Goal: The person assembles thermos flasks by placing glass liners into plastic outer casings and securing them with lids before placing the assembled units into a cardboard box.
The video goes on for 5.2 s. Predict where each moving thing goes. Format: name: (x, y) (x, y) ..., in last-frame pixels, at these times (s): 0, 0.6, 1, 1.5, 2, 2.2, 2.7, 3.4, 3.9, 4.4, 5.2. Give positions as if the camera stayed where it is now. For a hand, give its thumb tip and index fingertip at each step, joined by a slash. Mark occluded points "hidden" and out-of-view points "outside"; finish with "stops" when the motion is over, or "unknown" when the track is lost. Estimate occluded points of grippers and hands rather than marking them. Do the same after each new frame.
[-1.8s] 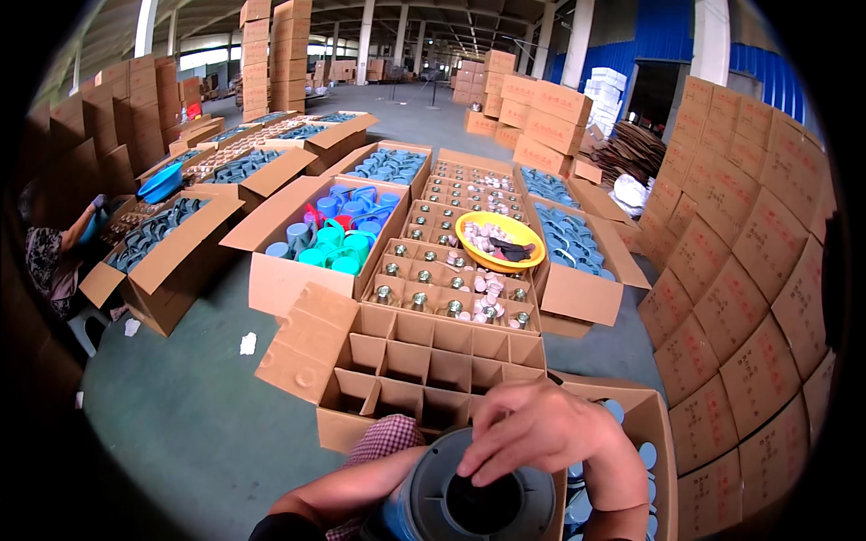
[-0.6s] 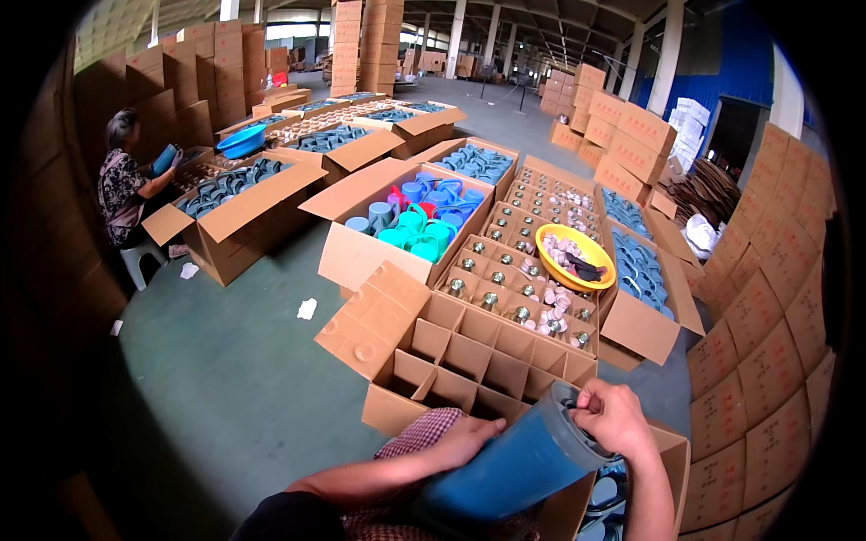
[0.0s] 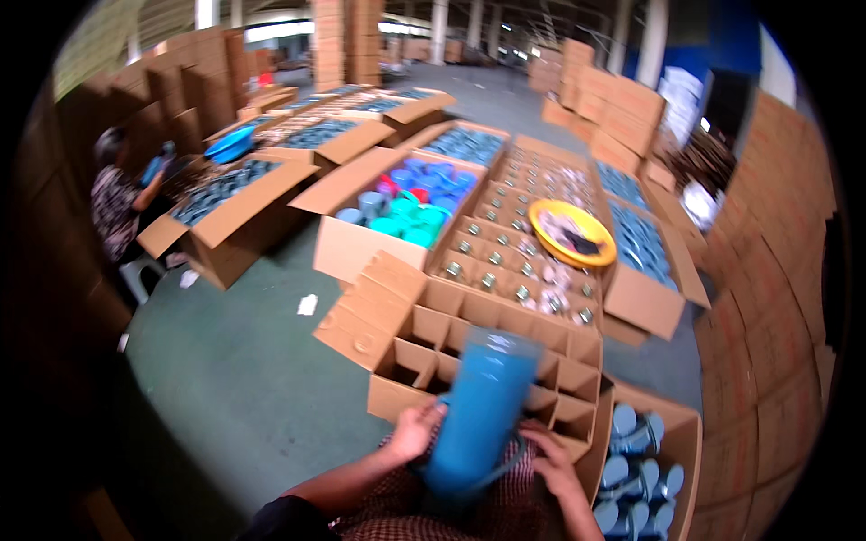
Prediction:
blue thermos flask: (480, 413) (426, 394) (620, 419) (655, 463) (648, 458) (657, 448) (657, 448) (657, 448) (657, 448) (657, 448) hidden
empty cardboard box with dividers: (467, 358) (467, 358) (467, 358) (467, 358) (467, 358) (467, 358) (467, 358) (488, 367) (542, 297) (719, 335) (694, 406)
left hand: (439, 406)/(445, 403) (414, 388)/(428, 394) (576, 412)/(583, 412) (469, 396)/(473, 398) (474, 418)/(480, 417) (476, 420)/(482, 418) (428, 383)/(432, 380) (398, 392)/(398, 379) (394, 342)/(386, 319) (554, 146)/(546, 82) (699, 381)/(714, 371)
right hand: (532, 457)/(536, 428) (492, 521)/(505, 511) (669, 523)/(661, 519) (697, 462)/(700, 470) (645, 449)/(651, 450) (646, 424)/(656, 427) (612, 439)/(626, 421) (548, 432)/(551, 405) (659, 404)/(673, 376) unknown

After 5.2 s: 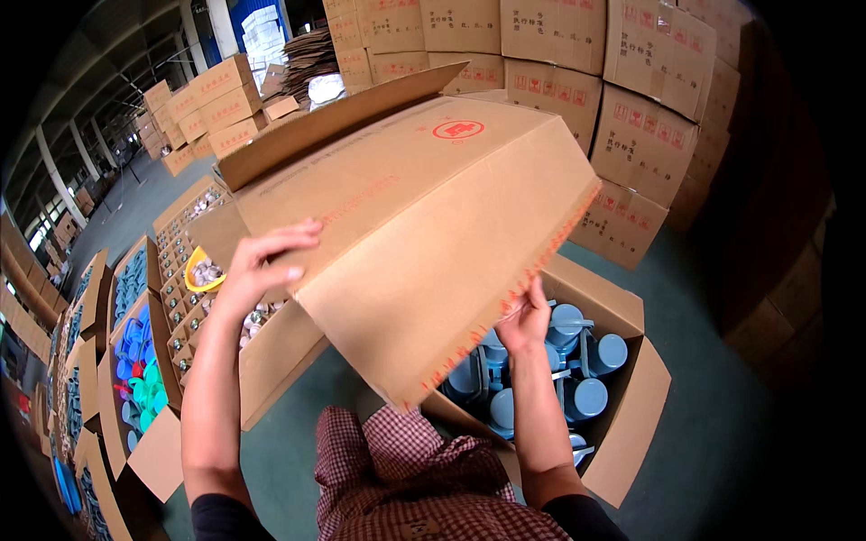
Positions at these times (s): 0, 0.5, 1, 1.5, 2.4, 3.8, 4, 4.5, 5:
empty cardboard box with dividers: (419, 230) (420, 228) (431, 250) (427, 246) (447, 262) (499, 254) (489, 259) (447, 290) (459, 287)
white cardboard sheet: hidden (487, 206) (500, 235) (454, 255) (679, 352) (329, 263) (308, 284) (294, 146) (294, 146)
left hand: (302, 277)/(317, 242) (332, 234)/(330, 248) (312, 210)/(321, 201) (307, 217)/(317, 209) (466, 313)/(456, 276) (421, 362)/(425, 349) (417, 366)/(421, 353) (396, 370)/(399, 361) (381, 354)/(356, 335)
right hand: (546, 279)/(524, 260) (471, 260)/(466, 251) (518, 350)/(520, 347) (452, 371)/(440, 360) (743, 402)/(743, 401) (358, 227)/(356, 225) (325, 229)/(323, 226) (380, 237)/(379, 217) (549, 308)/(579, 299)

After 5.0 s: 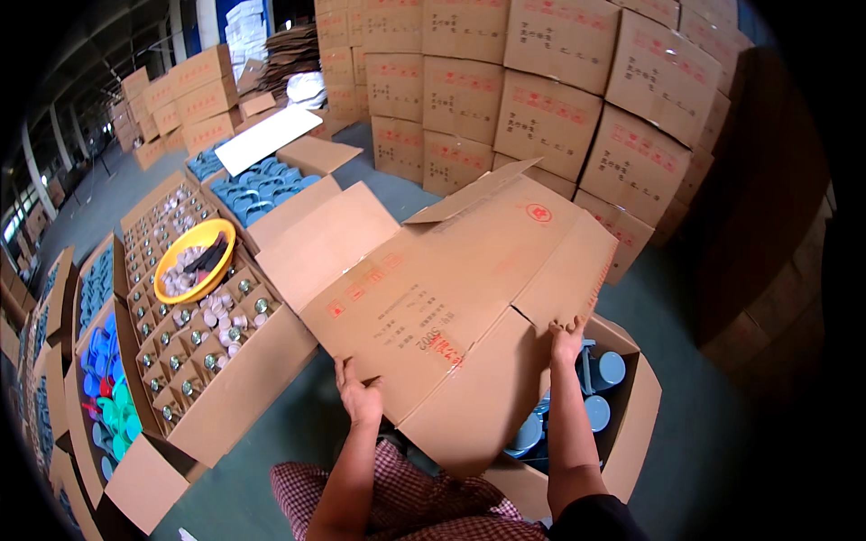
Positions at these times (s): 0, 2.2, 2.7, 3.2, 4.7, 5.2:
empty cardboard box with dividers: (453, 304) (486, 338) (489, 300) stops
cardboard box of multicolored thermoses: (108, 399) (108, 399) (108, 399) (108, 399) (125, 448) (123, 448)
right hand: (551, 329)/(579, 319) (449, 458)/(436, 458) (383, 515)/(374, 514) (361, 442)/(365, 441) (293, 449)/(299, 451) (281, 403)/(286, 404)

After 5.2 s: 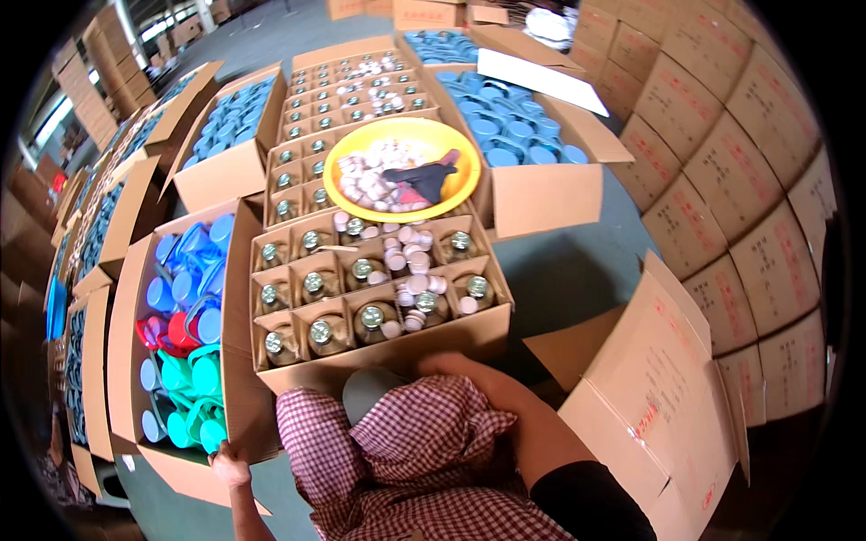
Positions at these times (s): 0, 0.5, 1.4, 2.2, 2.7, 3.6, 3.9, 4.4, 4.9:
empty cardboard box with dividers: (656, 413) (656, 413) (656, 475) (599, 391) stops
cardboard box of blue thermoses: (582, 365) (582, 365) (573, 420) (531, 378) stops
cardboard box of multicolored thermoses: (187, 338) (188, 341) (190, 334) (188, 347) (193, 345) (178, 371) stops
green thermos casing: (214, 433) (214, 433) (214, 433) (214, 433) (214, 433) (206, 433) (199, 435) (127, 449) (304, 430)
gray thermos base cap: hidden hidden hidden hidden hidden hidden hidden (182, 375) (280, 317)
left hand: (238, 452)/(230, 451) (239, 444)/(233, 446) (234, 448)/(221, 446) (241, 448)/(236, 451) (243, 454)/(242, 459) (235, 423)/(214, 406) (233, 431)/(220, 429) (91, 494)/(96, 494) (392, 498)/(400, 476)
right hand: (417, 377)/(420, 377) (526, 320)/(530, 317) outside (452, 317)/(455, 301) (411, 266)/(412, 252) (341, 329)/(339, 319) (335, 327)/(331, 313) (265, 299)/(263, 297) (281, 306)/(291, 290)

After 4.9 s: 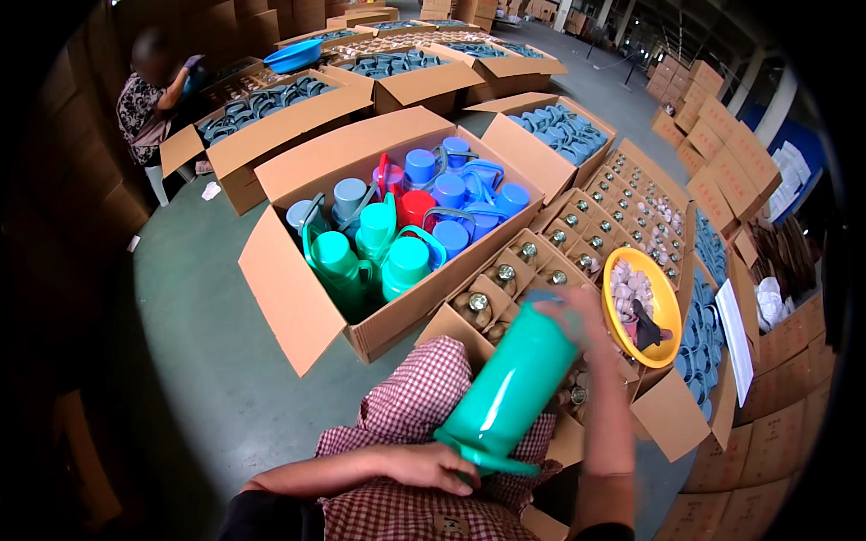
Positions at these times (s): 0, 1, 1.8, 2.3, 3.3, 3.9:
green thermos casing: (507, 390) (513, 371) (492, 357) (476, 356) (506, 372) (506, 372)
gray thermos base cap: (555, 311) (543, 298) (552, 269) (537, 266) (525, 270) (503, 191)
silver glass liner: (540, 364) (540, 364) (540, 364) (540, 364) hidden (583, 234)
small cork stopper: hidden hidden (544, 377) (532, 368) hidden (557, 316)
left hand: (462, 483)/(476, 474) (358, 330)/(359, 323) (531, 275)/(535, 256) (517, 277)/(522, 261) (504, 260)/(516, 269) (537, 201)/(559, 207)
right hand: (544, 300)/(550, 297) (628, 283)/(584, 264) (533, 387)/(543, 376) (538, 372)/(539, 355) (545, 367)/(551, 333) (614, 275)/(611, 225)

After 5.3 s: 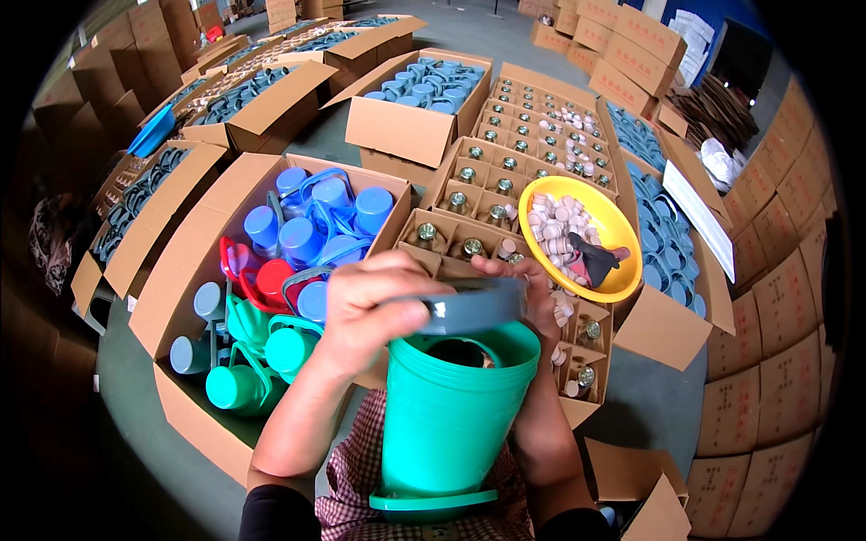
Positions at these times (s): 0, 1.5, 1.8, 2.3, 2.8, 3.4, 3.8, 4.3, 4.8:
green thermos casing: (447, 419) (425, 428) (427, 437) (438, 447) (450, 423) (483, 453) (447, 405) (414, 406) (370, 394)
gray thermos base cap: (453, 306) (448, 342) (475, 332) (452, 325) (468, 344) (545, 385) (424, 297) (368, 302) hidden
left hand: (429, 326)/(445, 298) (444, 394)/(429, 349) (479, 374)/(464, 342) (503, 378)/(476, 343) (396, 308)/(422, 300) (444, 398)/(463, 410) (380, 391)/(392, 384) (359, 380)/(370, 379) (265, 376)/(234, 358)
right hand: (555, 303)/(513, 274) (526, 298)/(491, 325) (531, 288)/(477, 292) (534, 285)/(458, 266) (543, 324)/(491, 340) (556, 382)/(532, 349) (491, 370)/(495, 335) (409, 527)/(391, 507) (414, 318)/(408, 313)

